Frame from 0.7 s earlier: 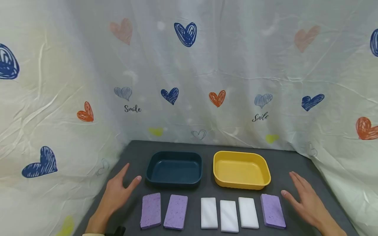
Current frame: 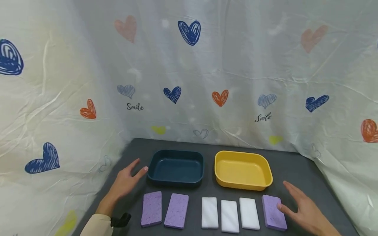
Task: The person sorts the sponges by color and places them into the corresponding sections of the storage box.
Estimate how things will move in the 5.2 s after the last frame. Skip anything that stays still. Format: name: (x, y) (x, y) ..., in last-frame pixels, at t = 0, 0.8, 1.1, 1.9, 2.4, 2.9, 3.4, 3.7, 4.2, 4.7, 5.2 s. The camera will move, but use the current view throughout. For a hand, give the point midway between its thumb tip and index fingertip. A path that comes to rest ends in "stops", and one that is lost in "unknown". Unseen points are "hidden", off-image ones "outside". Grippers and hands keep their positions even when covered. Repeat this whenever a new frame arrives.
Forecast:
purple sponge: (274, 212) (273, 211) (273, 211) (273, 211) (280, 204) (275, 186) (253, 172) (237, 165) (211, 159) (188, 157) (172, 161)
left hand: (134, 161) (143, 161) (145, 161) (144, 164) stops
right hand: (266, 190) (258, 203) (257, 207) (256, 206) (262, 201) (257, 183) (237, 169) (222, 162) (197, 156) (174, 156) (159, 160)

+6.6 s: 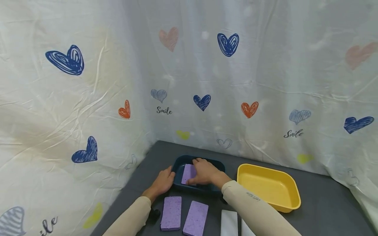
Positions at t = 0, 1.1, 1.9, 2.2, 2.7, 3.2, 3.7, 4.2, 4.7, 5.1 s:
purple sponge: (196, 218) (196, 218) (196, 218) (194, 218) (194, 218) (195, 215) (200, 194) (205, 177) (208, 170) (207, 172)
right hand: (179, 169) (185, 180) (183, 207) (184, 212) (183, 214) (183, 211) (188, 190) (192, 173) (194, 167) (195, 170)

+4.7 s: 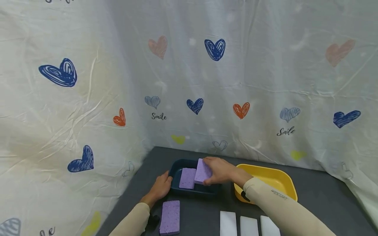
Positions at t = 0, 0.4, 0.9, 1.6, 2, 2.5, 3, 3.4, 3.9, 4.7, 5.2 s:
purple sponge: (203, 172) (203, 174) (203, 178) (204, 178) (208, 183) stops
purple sponge: (170, 218) (170, 218) (170, 218) (170, 218) (170, 218) (170, 218) (170, 218) (170, 218) (170, 217) (171, 216) (176, 210)
right hand: (191, 169) (192, 173) (193, 178) (193, 177) (190, 174) (178, 181) (169, 194) (164, 204) (163, 209) (163, 212) (167, 206)

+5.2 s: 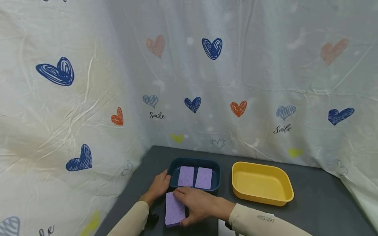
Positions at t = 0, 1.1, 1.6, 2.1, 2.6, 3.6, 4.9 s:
purple sponge: (175, 208) (192, 167) (192, 174) stops
left hand: (161, 171) (161, 171) (161, 171) (161, 171) (161, 167) (174, 160) (220, 205)
right hand: (165, 205) (183, 166) (183, 173) (184, 173) (205, 156) (253, 159) (271, 172)

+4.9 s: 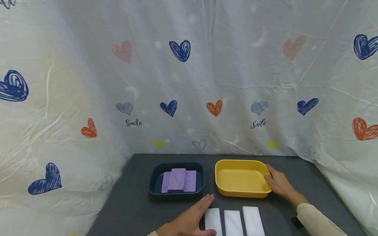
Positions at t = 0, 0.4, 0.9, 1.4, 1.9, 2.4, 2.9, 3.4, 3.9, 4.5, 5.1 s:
white sponge: (213, 222) (214, 223) (213, 221) (214, 205) (225, 176) (236, 174) (236, 176) stops
left hand: (204, 208) (207, 219) (208, 215) (207, 199) (215, 172) (225, 170) (225, 174) (223, 179) (225, 171) (225, 177) (225, 214)

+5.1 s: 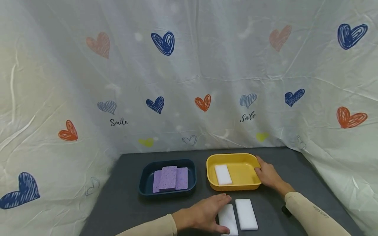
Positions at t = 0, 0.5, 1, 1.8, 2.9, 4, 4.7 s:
white sponge: (228, 220) (230, 221) (229, 221) (232, 194) (243, 169) (242, 174) (242, 174)
left hand: (218, 209) (219, 218) (219, 218) (222, 191) (231, 165) (230, 168) (229, 190)

